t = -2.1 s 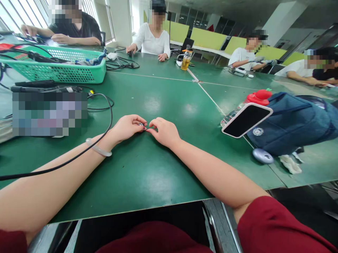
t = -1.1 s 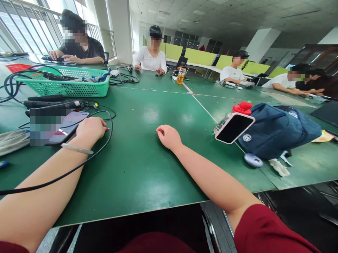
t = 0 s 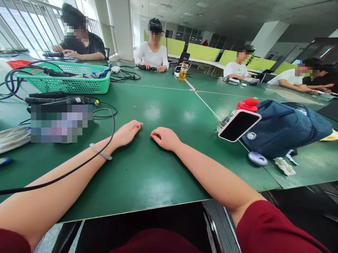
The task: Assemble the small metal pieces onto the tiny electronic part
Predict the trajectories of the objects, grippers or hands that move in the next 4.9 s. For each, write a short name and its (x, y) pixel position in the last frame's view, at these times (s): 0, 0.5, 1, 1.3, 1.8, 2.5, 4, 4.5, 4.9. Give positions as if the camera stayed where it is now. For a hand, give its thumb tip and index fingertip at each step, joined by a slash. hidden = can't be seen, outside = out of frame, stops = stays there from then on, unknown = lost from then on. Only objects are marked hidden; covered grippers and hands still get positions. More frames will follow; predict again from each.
tiny circuit board: hidden hidden hidden (140, 129) (144, 128) (150, 134) (141, 128) (146, 132) (146, 133)
left hand: (139, 126)/(140, 130) (148, 125)/(147, 131) (144, 125)/(147, 127) (142, 127)/(144, 126) (146, 131)/(148, 124) (150, 138)/(156, 129) (145, 130)/(146, 127) (147, 135)/(149, 131) (148, 136)/(148, 132)
right hand: (153, 136)/(152, 138) (157, 131)/(156, 135) (146, 144)/(143, 139) (147, 143)/(146, 144) (153, 135)/(151, 135) (153, 134)/(151, 136) (151, 139)/(150, 139) (150, 140)/(150, 142) (152, 136)/(151, 139)

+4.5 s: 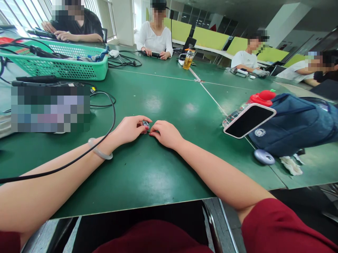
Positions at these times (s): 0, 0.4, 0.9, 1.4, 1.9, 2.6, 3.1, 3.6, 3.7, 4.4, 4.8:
left hand: (147, 128)/(150, 123) (148, 129)/(148, 124) (150, 134)/(150, 128) (149, 134)/(149, 128) (150, 133)/(150, 129) (149, 133)/(150, 127) (146, 127)/(144, 122) (150, 126)/(148, 121) (150, 127)/(149, 124) (151, 133)/(150, 129) (152, 133)/(150, 128)
right hand: (150, 133)/(151, 135) (153, 129)/(152, 132) (151, 128)/(149, 131) (151, 129)/(149, 131) (151, 129)/(149, 131) (152, 128)/(150, 130) (146, 136)/(146, 137) (154, 124)/(153, 127) (153, 125)/(152, 127) (152, 129)/(150, 130) (153, 128)/(154, 129)

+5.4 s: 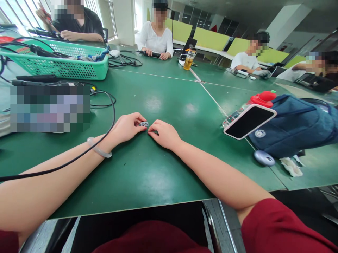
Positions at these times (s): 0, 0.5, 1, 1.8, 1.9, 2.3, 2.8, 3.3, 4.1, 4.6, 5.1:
tiny circuit board: (144, 124) (147, 124) (149, 125) (148, 123) (148, 123) (149, 128) (149, 129) (149, 129) (148, 129) (149, 129) (149, 126)
left hand: (146, 128)/(145, 123) (150, 129)/(147, 125) (152, 131)/(150, 126) (152, 128)/(149, 124) (152, 128)/(149, 125) (152, 132)/(150, 128) (152, 134)/(150, 128) (153, 135)/(149, 130) (153, 134)/(149, 130) (152, 133)/(149, 129) (152, 129)/(153, 125)
right hand: (150, 132)/(149, 133) (155, 124)/(150, 124) (153, 126)/(150, 126) (156, 127)/(151, 122) (155, 131)/(152, 127) (154, 132)/(155, 135) (157, 128)/(157, 131) (152, 129)/(151, 131) (152, 128)/(151, 131) (154, 125)/(150, 127) (151, 129)/(153, 129)

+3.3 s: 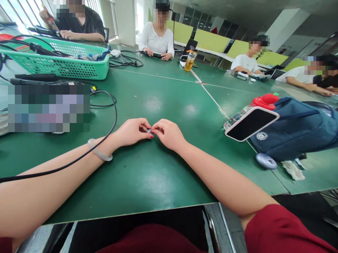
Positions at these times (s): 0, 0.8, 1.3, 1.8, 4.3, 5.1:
left hand: (154, 137)/(149, 132) (153, 136)/(149, 131) (153, 134)/(149, 130) (153, 131)/(154, 126) (114, 118)/(111, 114) (149, 123)/(148, 125)
right hand: (153, 130)/(152, 133) (153, 130)/(151, 132) (155, 127)/(151, 128) (152, 131)/(154, 130) (158, 124)/(157, 126) (151, 133)/(149, 127)

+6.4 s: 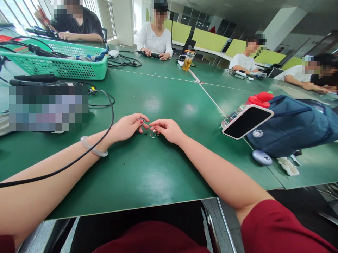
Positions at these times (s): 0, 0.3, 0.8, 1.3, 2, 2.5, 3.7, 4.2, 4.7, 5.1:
tiny circuit board: (142, 122) (144, 125) (149, 126) (150, 126) (150, 125) (149, 127) (146, 124) (146, 125) (147, 129) (147, 127)
left hand: (144, 121)/(148, 122) (145, 124)/(149, 122) (151, 131)/(154, 124) (150, 130)/(154, 123) (151, 130)/(155, 123) (150, 134)/(154, 122) (148, 129)/(149, 124) (149, 129)/(150, 124) (152, 135)/(149, 128) (150, 133)/(147, 126)
right hand: (154, 129)/(149, 126) (153, 127)/(152, 124) (150, 127)/(152, 124) (153, 129)/(152, 123) (152, 126)/(153, 123) (152, 128)/(152, 124) (158, 133)/(158, 136) (158, 129)/(157, 132) (150, 129)/(149, 131) (157, 131)/(154, 130)

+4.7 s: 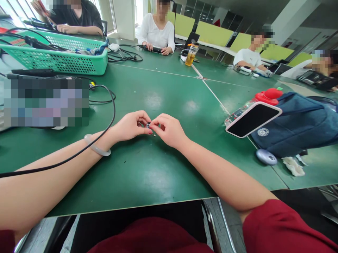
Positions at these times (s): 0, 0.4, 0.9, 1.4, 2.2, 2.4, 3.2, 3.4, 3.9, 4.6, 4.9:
tiny circuit board: (148, 126) (148, 125) (148, 125) (150, 127) (143, 118) (144, 119) (147, 121) stops
left hand: (153, 133)/(150, 125) (151, 131)/(148, 123) (151, 131)/(148, 123) (155, 133)/(150, 125) (147, 120)/(141, 116) (148, 122)/(143, 117) (152, 125)/(145, 122) (151, 121)/(145, 118) (151, 123)/(146, 119) stops
right hand: (151, 126)/(150, 129) (158, 128)/(155, 128) (156, 126)/(157, 129) (152, 126)/(154, 127) (147, 133)/(145, 129) (148, 132)/(147, 133) (153, 123)/(150, 124) (155, 121)/(152, 120) (154, 132)/(154, 134) (156, 127)/(154, 131) (153, 126)/(153, 131)

